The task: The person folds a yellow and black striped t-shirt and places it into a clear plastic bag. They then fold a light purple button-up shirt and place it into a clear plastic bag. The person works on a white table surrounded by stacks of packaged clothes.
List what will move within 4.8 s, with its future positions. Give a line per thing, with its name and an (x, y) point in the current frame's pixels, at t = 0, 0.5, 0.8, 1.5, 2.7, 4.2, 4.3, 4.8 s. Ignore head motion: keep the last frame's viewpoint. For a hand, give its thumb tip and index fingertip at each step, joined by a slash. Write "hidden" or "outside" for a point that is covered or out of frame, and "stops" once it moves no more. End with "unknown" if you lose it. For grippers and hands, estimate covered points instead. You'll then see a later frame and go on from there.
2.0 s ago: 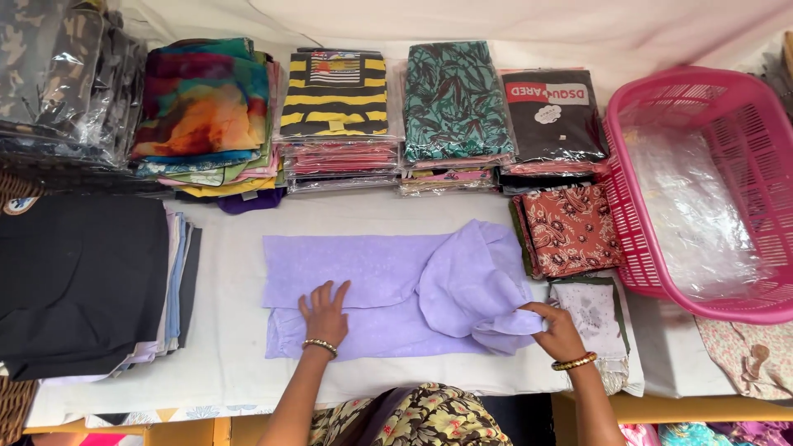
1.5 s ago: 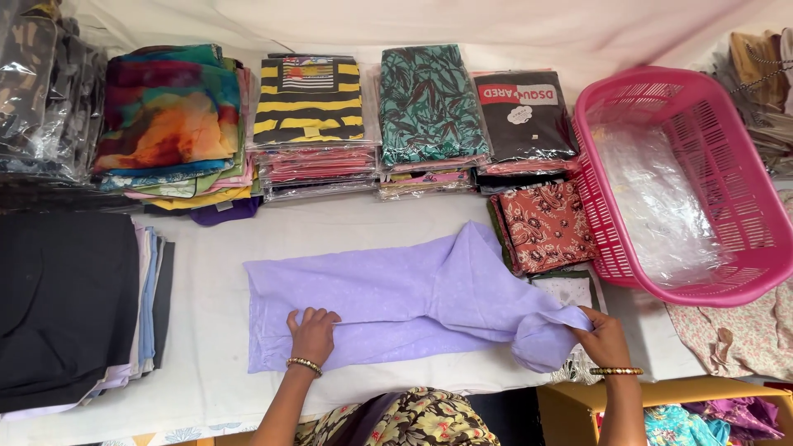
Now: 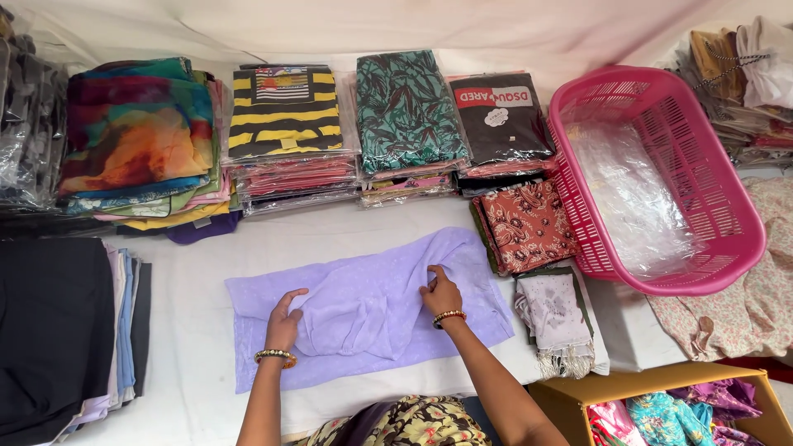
left hand: (300, 314)/(307, 294) (313, 316)/(321, 284) (333, 323)/(348, 300) (267, 335)/(261, 320) (256, 342)/(261, 331) (250, 309)/(244, 311) (250, 308)/(243, 310) (249, 305)/(231, 302)
right hand: (423, 289)/(429, 266) (441, 279)/(437, 277) (447, 289)/(443, 288) (447, 296)/(432, 282) (431, 312)/(421, 304) (447, 271)/(439, 267) (447, 270)/(444, 267) (458, 264)/(464, 262)

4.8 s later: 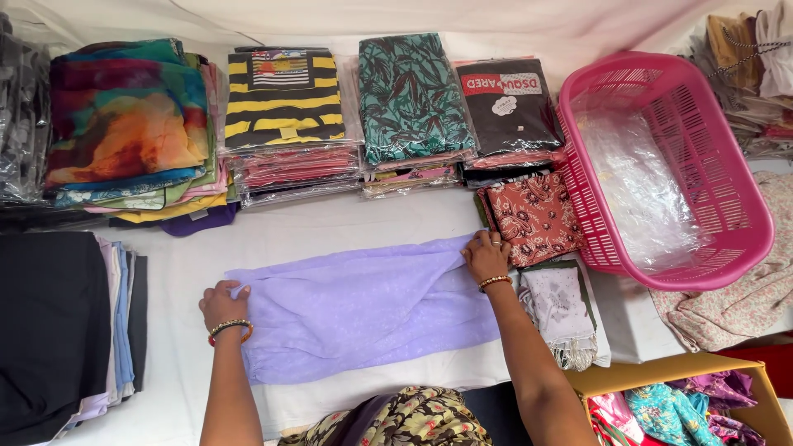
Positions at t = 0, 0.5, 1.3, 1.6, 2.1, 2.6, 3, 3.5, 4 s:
light purple button-up shirt: (368, 308) (375, 301) (402, 301) (405, 303) (400, 304) (405, 301) (405, 304) (404, 303) (424, 298)
left hand: (250, 289)/(232, 285) (264, 307)/(230, 306) (334, 314)/(310, 280) (304, 308)/(295, 288) (307, 308)/(291, 290) (322, 314)/(319, 309) (324, 302)/(319, 299) (324, 306)/(281, 292) (349, 289)/(347, 289)
right hand: (463, 252)/(469, 250) (468, 259)/(471, 234) (454, 286)/(455, 260) (452, 294)/(451, 270) (426, 311)/(418, 298) (346, 315)/(332, 293) (346, 328)/(338, 302) (348, 331)/(340, 307) (350, 311)/(348, 300)

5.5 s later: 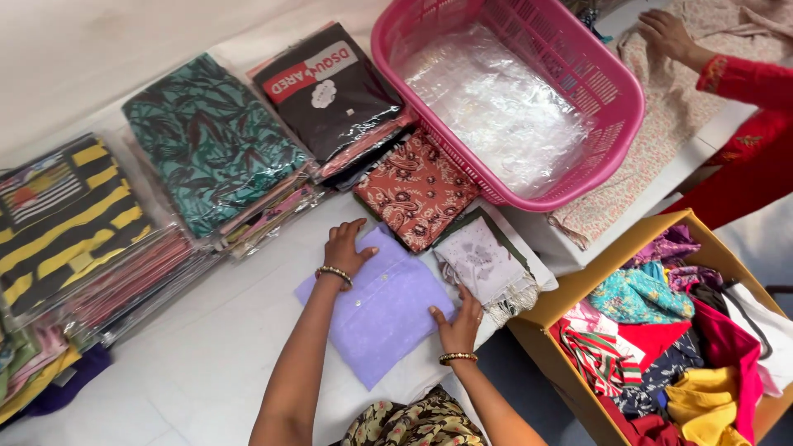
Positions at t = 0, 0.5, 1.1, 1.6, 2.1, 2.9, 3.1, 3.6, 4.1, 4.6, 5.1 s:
light purple button-up shirt: (375, 304) (386, 298) (380, 316) (304, 326) (311, 348) (306, 354) (309, 352) (311, 349) (316, 346) stops
left hand: (376, 254)/(365, 225) (385, 238)/(376, 225) (370, 274)/(369, 263) (262, 403)/(270, 391) (273, 423)/(274, 416) (309, 390)/(284, 372) (307, 380)/(302, 369) (323, 392)/(319, 375) (295, 397)/(271, 387) (312, 388)/(283, 383) (317, 388)/(285, 377)
right hand: (430, 310)/(457, 285) (439, 295)/(448, 293) (428, 317)/(437, 292) (386, 339)/(376, 338) (386, 340)/(380, 325) (355, 358)/(345, 343) (348, 368)/(333, 346) (340, 363)/(332, 360) (361, 347)/(359, 329) (368, 346)/(377, 315) (356, 354)/(356, 318)

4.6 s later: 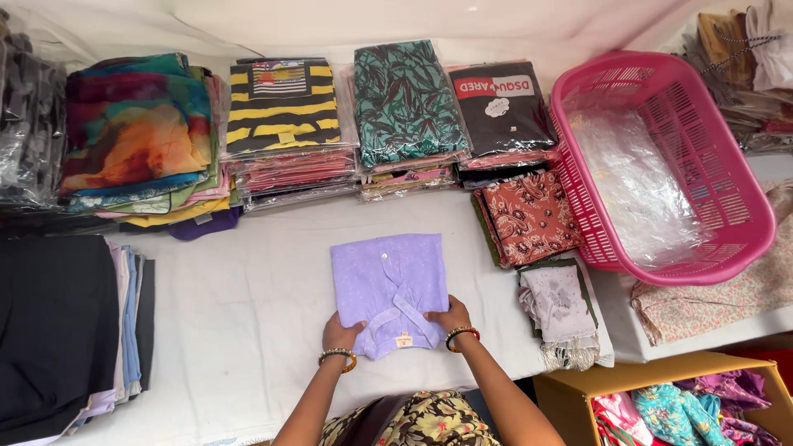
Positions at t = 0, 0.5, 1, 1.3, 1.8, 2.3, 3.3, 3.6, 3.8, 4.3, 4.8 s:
light purple button-up shirt: (390, 294) (389, 291) (390, 292) (389, 290) (385, 282) (365, 274) (362, 306) (359, 308) (360, 307) (283, 317) (266, 321)
clear plastic bag: hidden hidden hidden hidden hidden hidden (631, 189) (636, 187) (647, 158) (448, 230) (359, 274)
left hand: (363, 325)/(339, 309) (372, 324)/(347, 303) (369, 326)/(342, 305) (372, 325)/(350, 298) (397, 334)/(384, 288) (384, 298)/(366, 293) (368, 309)/(351, 302) (365, 309)/(350, 300) (364, 310)/(350, 299) (285, 318)/(281, 314) (268, 323)/(268, 314)
right hand: (426, 315)/(442, 296) (418, 314)/(425, 288) (424, 299)/(427, 292) (419, 309)/(425, 282) (390, 327)/(396, 284) (388, 324)/(380, 301) (616, 199)/(623, 193) (597, 197)/(594, 195) (647, 180)/(647, 175) (437, 279)/(422, 276) (377, 349)/(377, 327)

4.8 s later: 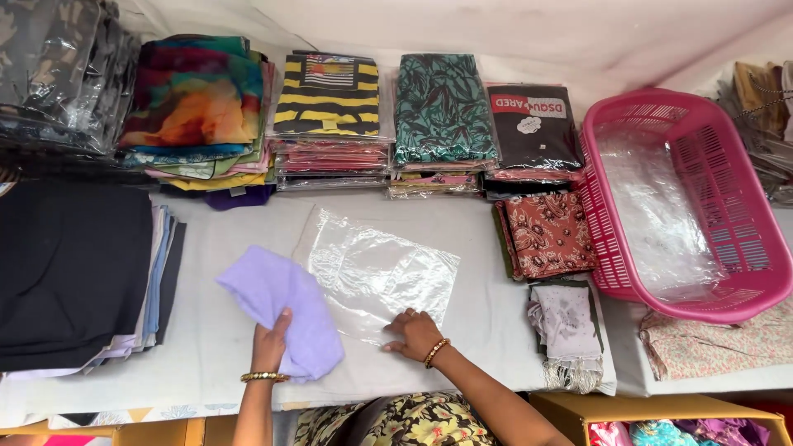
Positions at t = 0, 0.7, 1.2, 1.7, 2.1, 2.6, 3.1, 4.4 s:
light purple button-up shirt: (285, 310) (262, 313) (263, 334) (344, 299) (353, 281) (390, 267) (426, 287) (407, 319)
clear plastic bag: (378, 278) (382, 275) (339, 319) (329, 293) (329, 293) (326, 293) (334, 288) (334, 281)
left hand: (287, 312)/(287, 304) (268, 315)/(268, 307) (266, 336)/(266, 327) (357, 304)/(332, 295) (363, 302)/(351, 298) (389, 338)/(383, 321) (389, 334)/(394, 314) (374, 332)/(398, 296)
right hand: (387, 352)/(388, 331) (447, 283)/(437, 275) (362, 374)/(334, 340) (378, 295)/(373, 285) (368, 307)/(377, 270) (428, 285)/(412, 266) (468, 313)/(454, 296) (446, 328)/(424, 317)

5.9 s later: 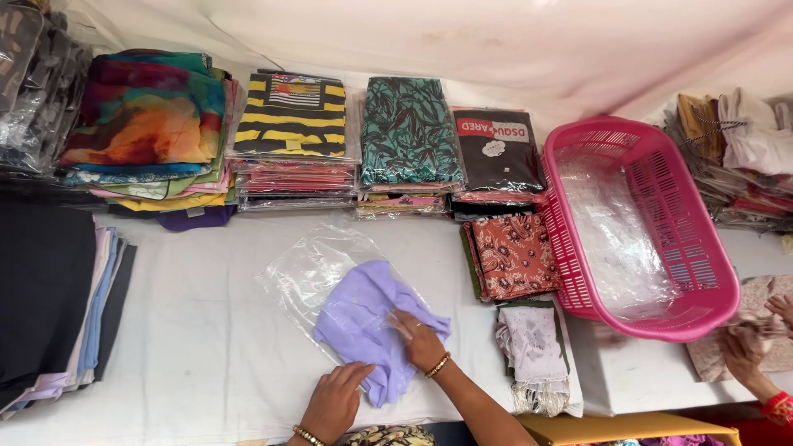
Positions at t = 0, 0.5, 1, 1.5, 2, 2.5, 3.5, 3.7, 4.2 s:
light purple button-up shirt: (375, 327) (382, 319) (382, 317) (384, 313) (376, 298) (363, 303) (360, 303) (356, 301) (366, 306)
left hand: (357, 393)/(371, 364) (358, 399)/(367, 382) (359, 400)/(364, 383) (354, 391)/(357, 376) (349, 393)/(352, 379) (349, 395)/(350, 382) (350, 396)/(352, 384) (351, 395)/(353, 384) (424, 396)/(438, 389)
right hand: (409, 331)/(394, 307) (388, 332)/(392, 294) (384, 317)/(385, 278) (372, 390)/(359, 358) (369, 353)/(355, 325) (367, 350)/(361, 327) (362, 357)/(351, 332) (352, 350)/(337, 329) (394, 317)/(375, 305)

